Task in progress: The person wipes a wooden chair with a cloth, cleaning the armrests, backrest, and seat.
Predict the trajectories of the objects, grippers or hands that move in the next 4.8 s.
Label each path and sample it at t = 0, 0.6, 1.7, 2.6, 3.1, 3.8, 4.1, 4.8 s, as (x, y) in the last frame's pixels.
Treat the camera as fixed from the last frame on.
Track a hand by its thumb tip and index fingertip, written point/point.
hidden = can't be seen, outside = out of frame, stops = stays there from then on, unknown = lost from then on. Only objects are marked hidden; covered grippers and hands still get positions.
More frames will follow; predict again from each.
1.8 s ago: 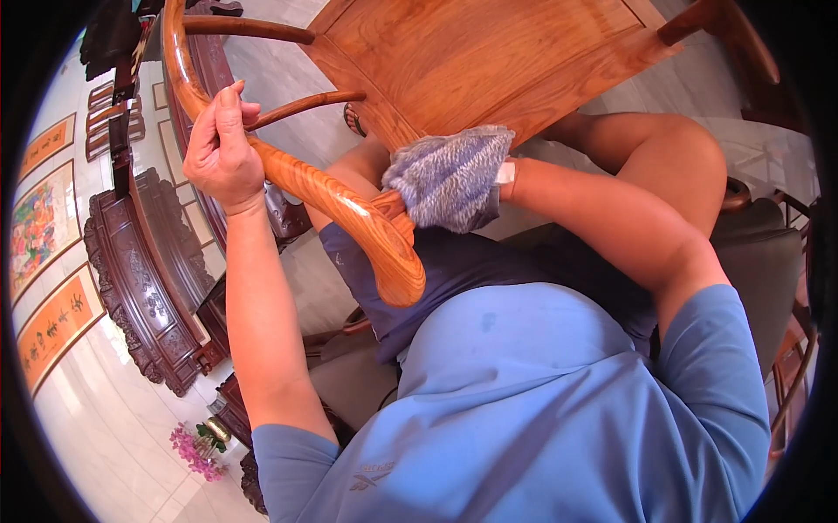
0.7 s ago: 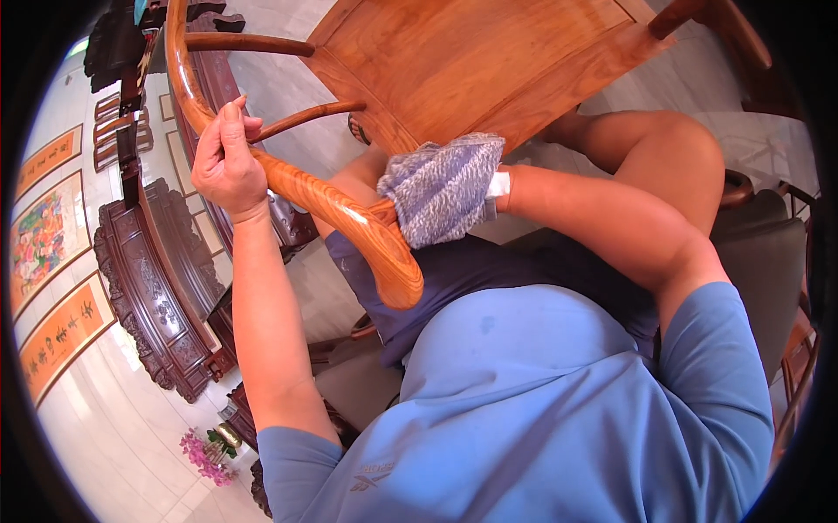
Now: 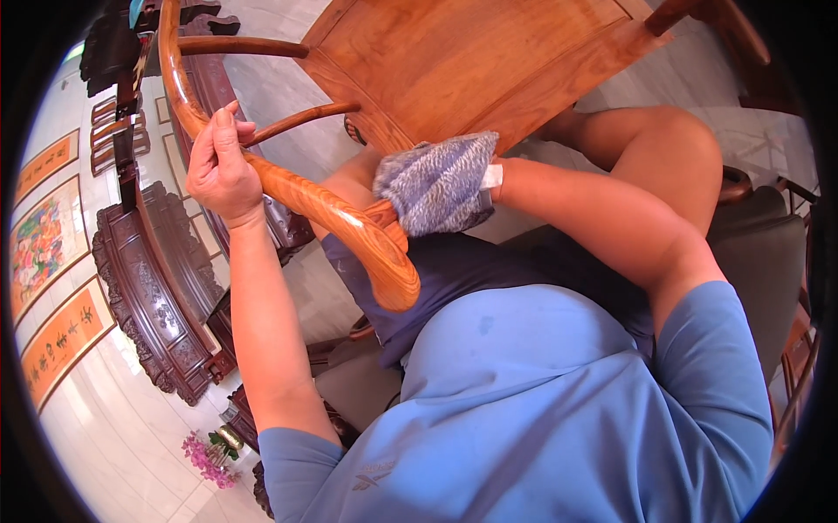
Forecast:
purple-grey striped cloth: (436, 183) (434, 195) (436, 198) (432, 196) (430, 195) (452, 176) (418, 206) (417, 200)
right hand: (410, 219)/(390, 198) (405, 228)/(390, 204) (406, 234)/(392, 212) (395, 230)/(387, 210) (391, 225)/(384, 211) (422, 205)/(404, 200) (376, 230)/(365, 218) (372, 214)/(376, 200)

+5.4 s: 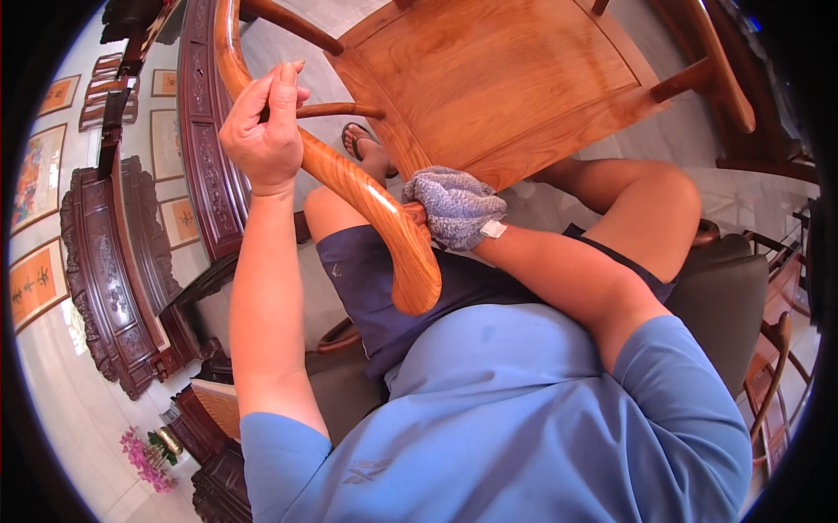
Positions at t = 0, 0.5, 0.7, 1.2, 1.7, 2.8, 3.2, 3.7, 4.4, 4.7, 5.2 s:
purple-grey striped cloth: (454, 207) (458, 203) (449, 212) (448, 213) (438, 216) (431, 208) (474, 163) (452, 197) (440, 212) (450, 201) (446, 188)
left hand: (289, 71)/(298, 65) (285, 70)/(294, 65) (286, 74)/(294, 70) (281, 76)/(291, 70) (281, 75)/(290, 70) (283, 77)/(292, 73) (286, 71)/(296, 66) (285, 69)/(295, 63) (275, 73)/(288, 69) (282, 74)/(291, 67) (306, 55)/(309, 57)
right hand: (413, 224)/(409, 206) (408, 220)/(409, 207) (408, 214)/(408, 200) (404, 215)/(398, 203) (397, 217)/(396, 206) (404, 214)/(402, 204) (444, 147)/(441, 133) (414, 215)/(413, 200) (401, 219)/(394, 207) (421, 215)/(415, 199) (389, 192)/(382, 188)

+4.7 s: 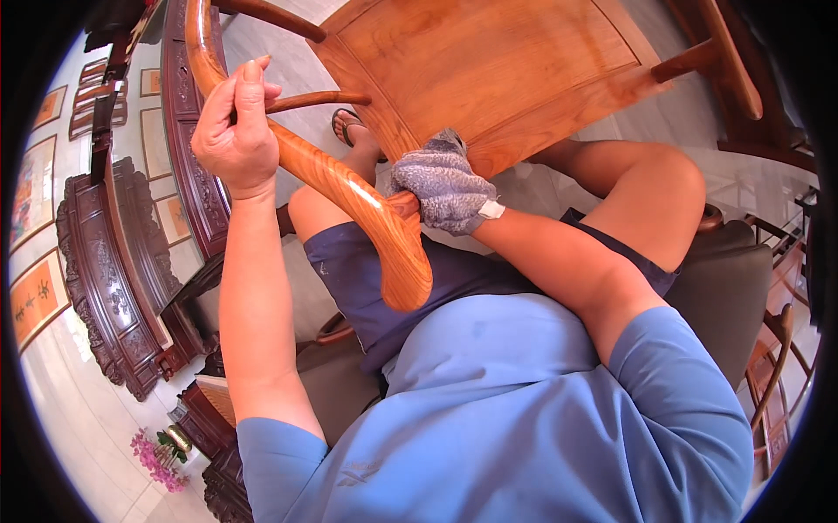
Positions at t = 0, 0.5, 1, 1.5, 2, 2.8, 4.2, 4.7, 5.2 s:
purple-grey striped cloth: (441, 186) (435, 174) (409, 185) (418, 182) (441, 202) (388, 88) (356, 107) (328, 101) (336, 106)
left hand: (253, 67)/(264, 59) (275, 46)/(280, 47) (286, 40)/(293, 44) (256, 54)/(266, 57) (285, 53)/(283, 54) (226, 2)/(223, 19) stops
right hand: (412, 201)/(405, 185) (376, 181)/(368, 177) (399, 188)/(403, 182) (400, 170)/(401, 165) (390, 235)/(398, 214) (351, 115)/(329, 94) (333, 122)/(342, 119) (302, 130)/(304, 120) (305, 130)/(305, 121)

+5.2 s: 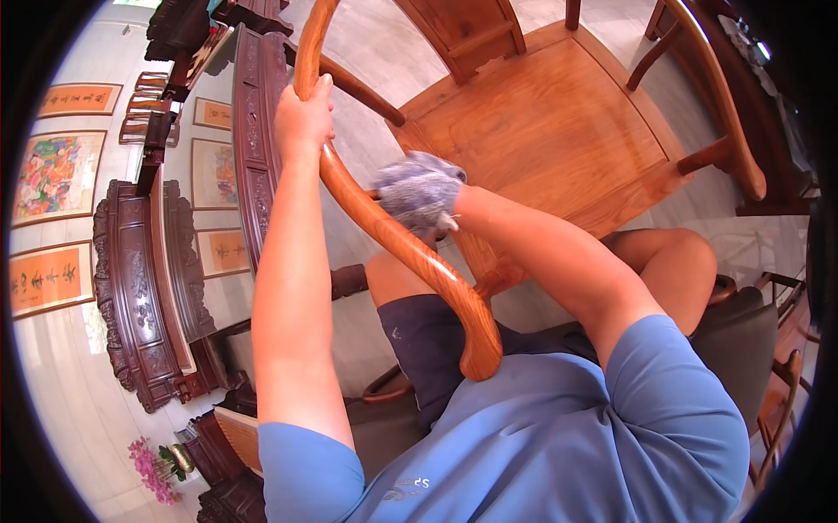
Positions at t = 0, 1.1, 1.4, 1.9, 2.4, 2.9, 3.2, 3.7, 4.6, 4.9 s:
purple-grey striped cloth: (419, 194) (434, 200) (417, 186) (434, 199) (424, 198) (435, 198) (412, 202) (486, 169) (452, 186) (454, 181)
right hand: (390, 212)/(389, 203) (410, 207)/(409, 192) (386, 196)/(376, 196) (405, 206)/(404, 200) (409, 200)/(400, 185) (407, 196)/(406, 188) (386, 209)/(374, 196) (468, 173)/(460, 151) (423, 196)/(430, 189) (428, 194)/(437, 189)

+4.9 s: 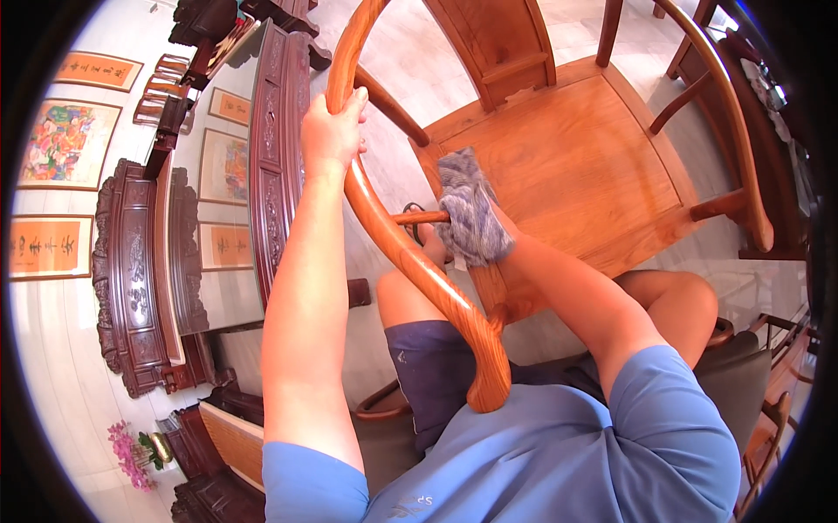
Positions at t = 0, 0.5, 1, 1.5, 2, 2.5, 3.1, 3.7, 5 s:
purple-grey striped cloth: (471, 209) (401, 96) (438, 144) (385, 97) (384, 100) (402, 132) (382, 101) (390, 98) (379, 111)
left hand: (368, 85)/(356, 96) (347, 60)/(333, 66) (336, 70)/(328, 73) (335, 78)/(311, 77) (340, 67)/(307, 81) (331, 75)/(303, 81) (335, 79)/(299, 83) (336, 74)/(305, 82) (329, 77)/(307, 85)
right hand: (444, 220)/(453, 216) (368, 80)/(368, 72) (414, 141)/(425, 138) (343, 110)/(336, 91) (325, 95)/(329, 82) (376, 123)/(387, 113) (346, 96)/(338, 84) (339, 109)/(328, 93) (336, 94)/(334, 84)

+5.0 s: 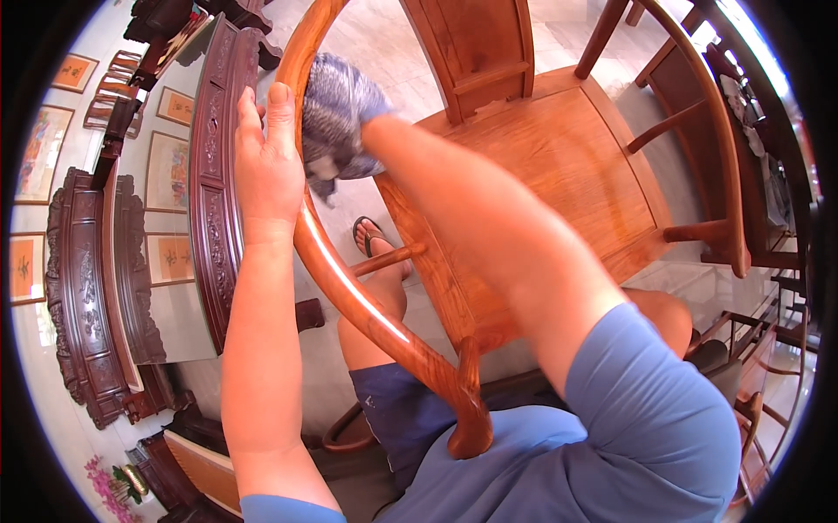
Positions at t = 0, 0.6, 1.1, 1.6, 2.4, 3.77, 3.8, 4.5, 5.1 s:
purple-grey striped cloth: (340, 118) (379, 147) (355, 93) (352, 111) (391, 150) (378, 157) (396, 147) (353, 105) (386, 143)
right hand: (291, 97)/(289, 84) (354, 133)/(358, 121) (298, 92)/(301, 74) (294, 83)/(301, 71) (373, 144)/(379, 138) (346, 134)/(351, 127) (358, 136)/(362, 131) (307, 85)/(299, 71) (357, 138)/(369, 126)

